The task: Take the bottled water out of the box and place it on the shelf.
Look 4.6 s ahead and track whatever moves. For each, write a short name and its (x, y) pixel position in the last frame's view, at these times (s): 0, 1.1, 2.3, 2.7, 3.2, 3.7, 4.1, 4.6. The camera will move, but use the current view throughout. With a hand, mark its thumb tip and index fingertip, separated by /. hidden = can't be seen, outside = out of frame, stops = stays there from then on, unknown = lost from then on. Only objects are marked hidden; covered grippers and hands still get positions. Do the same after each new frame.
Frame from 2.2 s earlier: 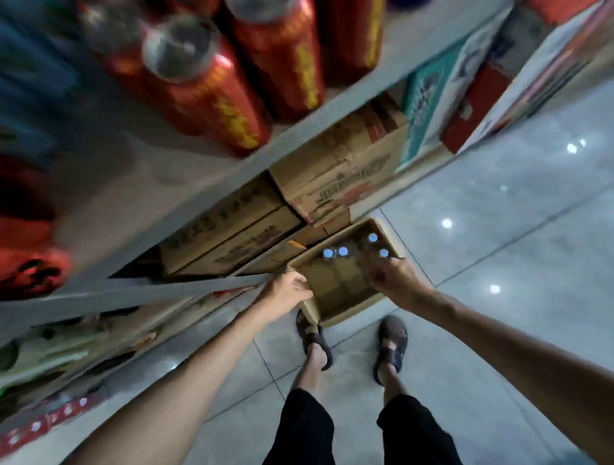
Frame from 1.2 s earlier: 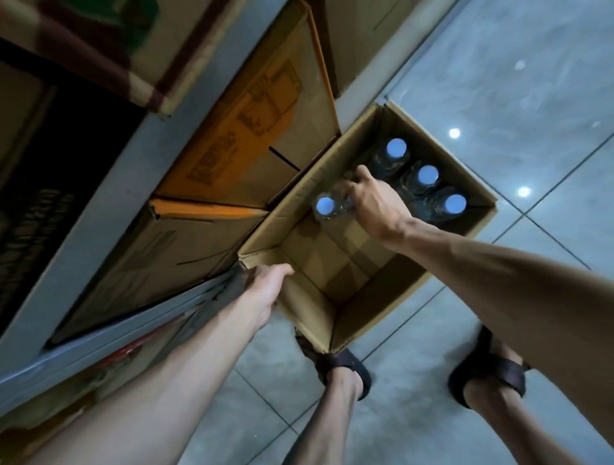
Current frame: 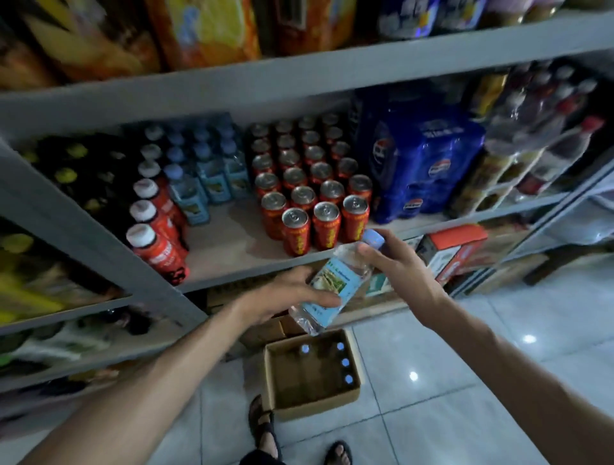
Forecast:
small water bottle with blue cap: (335, 284) (209, 189) (203, 187) stops
left hand: (336, 307)/(342, 293) (243, 267)/(225, 246) (236, 270)/(219, 244) (236, 271)/(219, 248) (270, 317)/(270, 311) (285, 366)/(280, 362) (282, 365)/(271, 361) (282, 368)/(283, 347)
right hand: (361, 246)/(356, 238) (207, 201)/(213, 177) (206, 200)/(209, 167) (205, 200)/(213, 171) (311, 332)/(313, 328) (321, 366)/(322, 359) (305, 350)/(305, 344) (308, 355)/(309, 351)

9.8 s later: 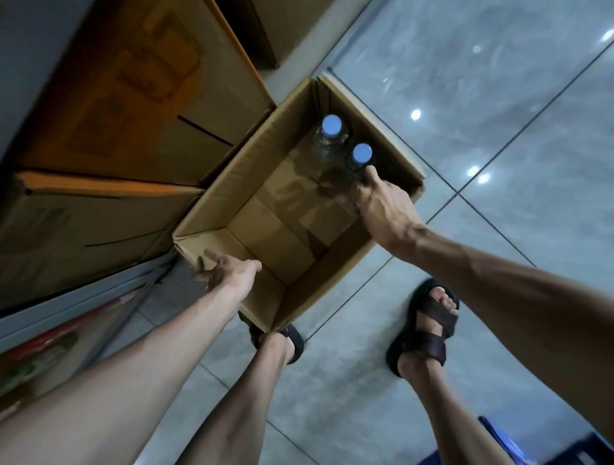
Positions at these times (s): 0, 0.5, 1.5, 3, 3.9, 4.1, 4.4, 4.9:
left hand: (255, 265)/(202, 250) (398, 318)/(303, 172) unknown
right hand: (357, 189)/(358, 193) (413, 76)/(417, 80) unknown

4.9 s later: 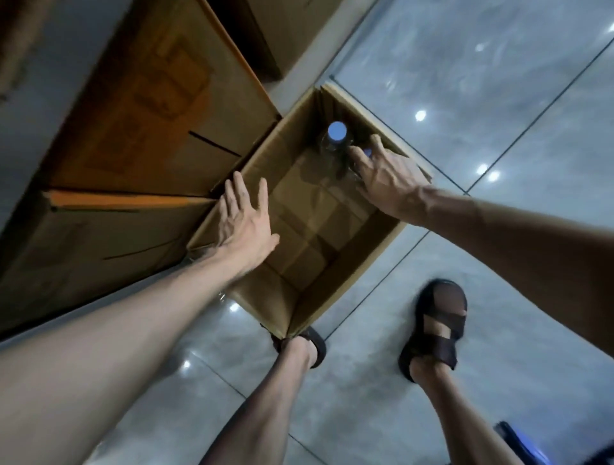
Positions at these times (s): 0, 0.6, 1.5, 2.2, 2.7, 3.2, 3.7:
small water bottle with blue cap: (363, 163) (331, 220) hidden hidden hidden hidden hidden
left hand: (275, 229)/(256, 175) (316, 258)/(297, 190) unknown
right hand: (365, 171)/(356, 146) (363, 187)/(356, 181) unknown

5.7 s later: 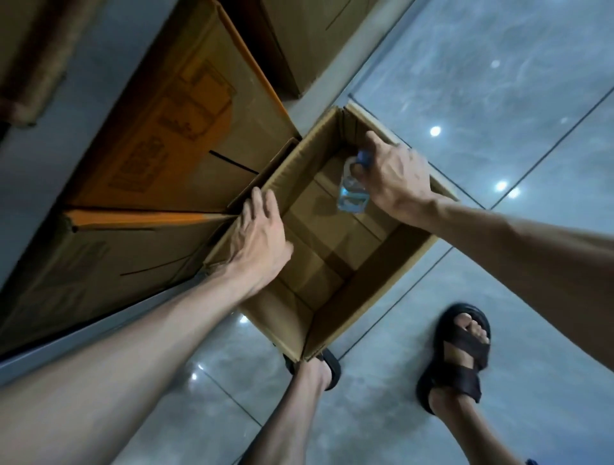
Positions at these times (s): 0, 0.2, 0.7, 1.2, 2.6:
small water bottle with blue cap: (355, 184) (379, 210) hidden hidden hidden
left hand: (290, 236)/(263, 182) (357, 260)/(323, 189) unknown
right hand: (357, 158)/(366, 150) (380, 163)/(390, 168) unknown

